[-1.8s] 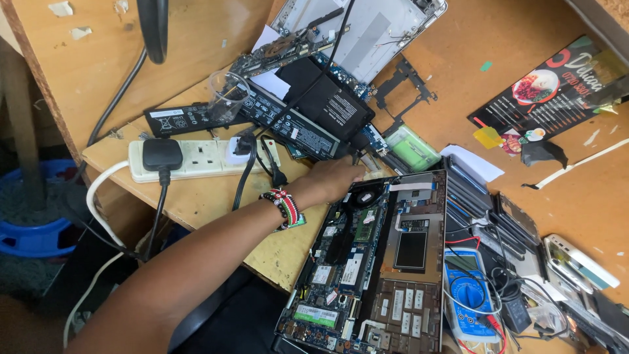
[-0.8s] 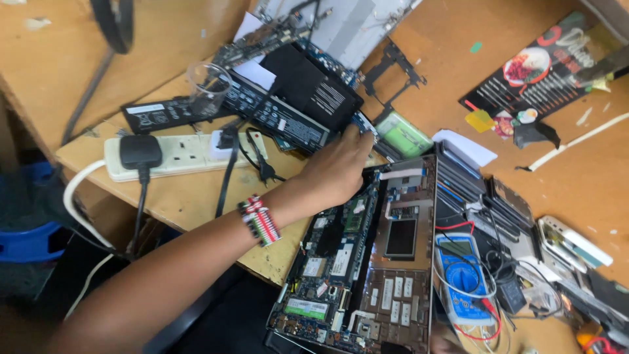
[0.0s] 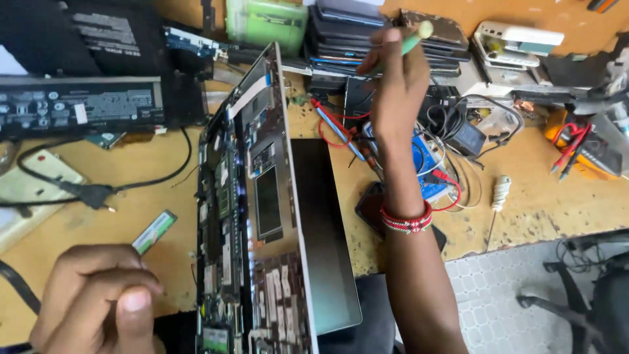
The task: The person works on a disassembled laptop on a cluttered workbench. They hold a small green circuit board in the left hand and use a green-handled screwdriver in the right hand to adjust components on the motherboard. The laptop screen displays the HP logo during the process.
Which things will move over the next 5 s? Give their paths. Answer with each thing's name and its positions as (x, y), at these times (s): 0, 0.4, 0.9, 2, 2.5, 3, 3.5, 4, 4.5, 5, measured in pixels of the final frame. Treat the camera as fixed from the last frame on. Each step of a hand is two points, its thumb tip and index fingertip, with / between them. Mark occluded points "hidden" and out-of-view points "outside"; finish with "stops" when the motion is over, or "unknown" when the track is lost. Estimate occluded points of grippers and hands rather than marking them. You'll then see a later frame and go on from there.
green-handled screwdriver: (409, 44) (347, 86) (329, 101) (327, 101) (319, 101) stops
left hand: (134, 284)/(160, 288) (129, 282)/(155, 312) (119, 269)/(143, 310) (135, 264)/(148, 312) (140, 265)/(151, 311) (141, 265)/(152, 311) (143, 265)/(152, 309) (144, 266)/(154, 308) stops
right hand: (394, 39)/(371, 47) (334, 94)/(345, 70) (324, 112)/(322, 100) (326, 113)/(322, 78) (310, 108)/(311, 107) (305, 111)/(308, 111) (307, 109)/(310, 110) (306, 111)/(308, 111) stops

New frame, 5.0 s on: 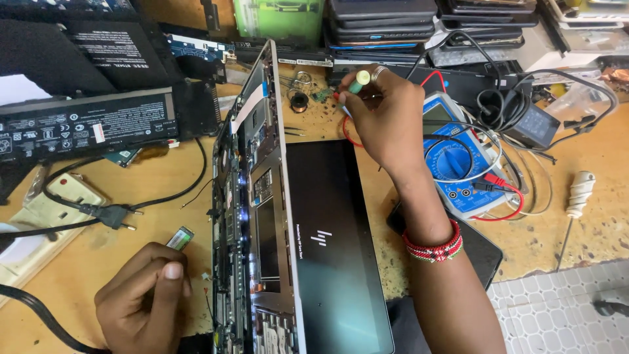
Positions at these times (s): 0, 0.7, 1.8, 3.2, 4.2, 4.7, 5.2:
green-handled screwdriver: (355, 88) (347, 94) (364, 73) (354, 83) (349, 85) (346, 95) (345, 95)
right hand: (343, 94)/(341, 94) (336, 99)/(336, 98) (349, 76)/(356, 80) (334, 92)/(340, 103) (334, 97)/(337, 95) (335, 104)/(332, 101) (336, 104)/(333, 103)

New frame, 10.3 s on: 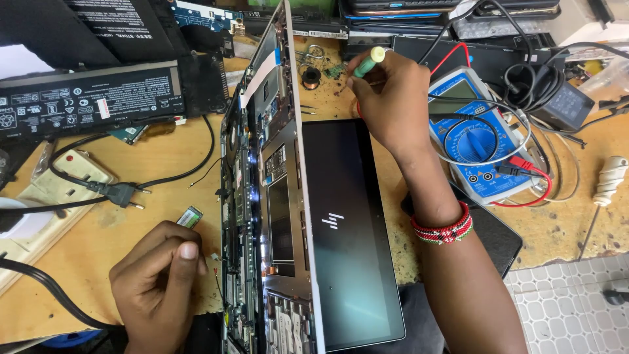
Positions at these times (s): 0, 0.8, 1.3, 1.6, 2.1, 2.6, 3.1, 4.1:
green-handled screwdriver: (365, 67) (366, 67) (367, 67) (366, 68) (366, 67) (366, 67) (367, 64) (344, 93)

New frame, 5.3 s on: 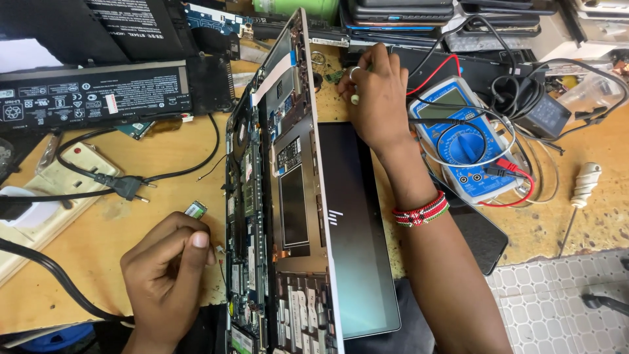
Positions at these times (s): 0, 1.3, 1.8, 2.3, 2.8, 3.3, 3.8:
green-handled screwdriver: (354, 97) (373, 58) (379, 55) (381, 61) (376, 59) (379, 56) (373, 62)
right hand: (356, 91)/(346, 92) (359, 69)/(362, 60) (361, 64)/(367, 59) (357, 72)/(365, 64) (350, 65)/(356, 70) (358, 71)/(362, 67) (355, 77)/(354, 77)

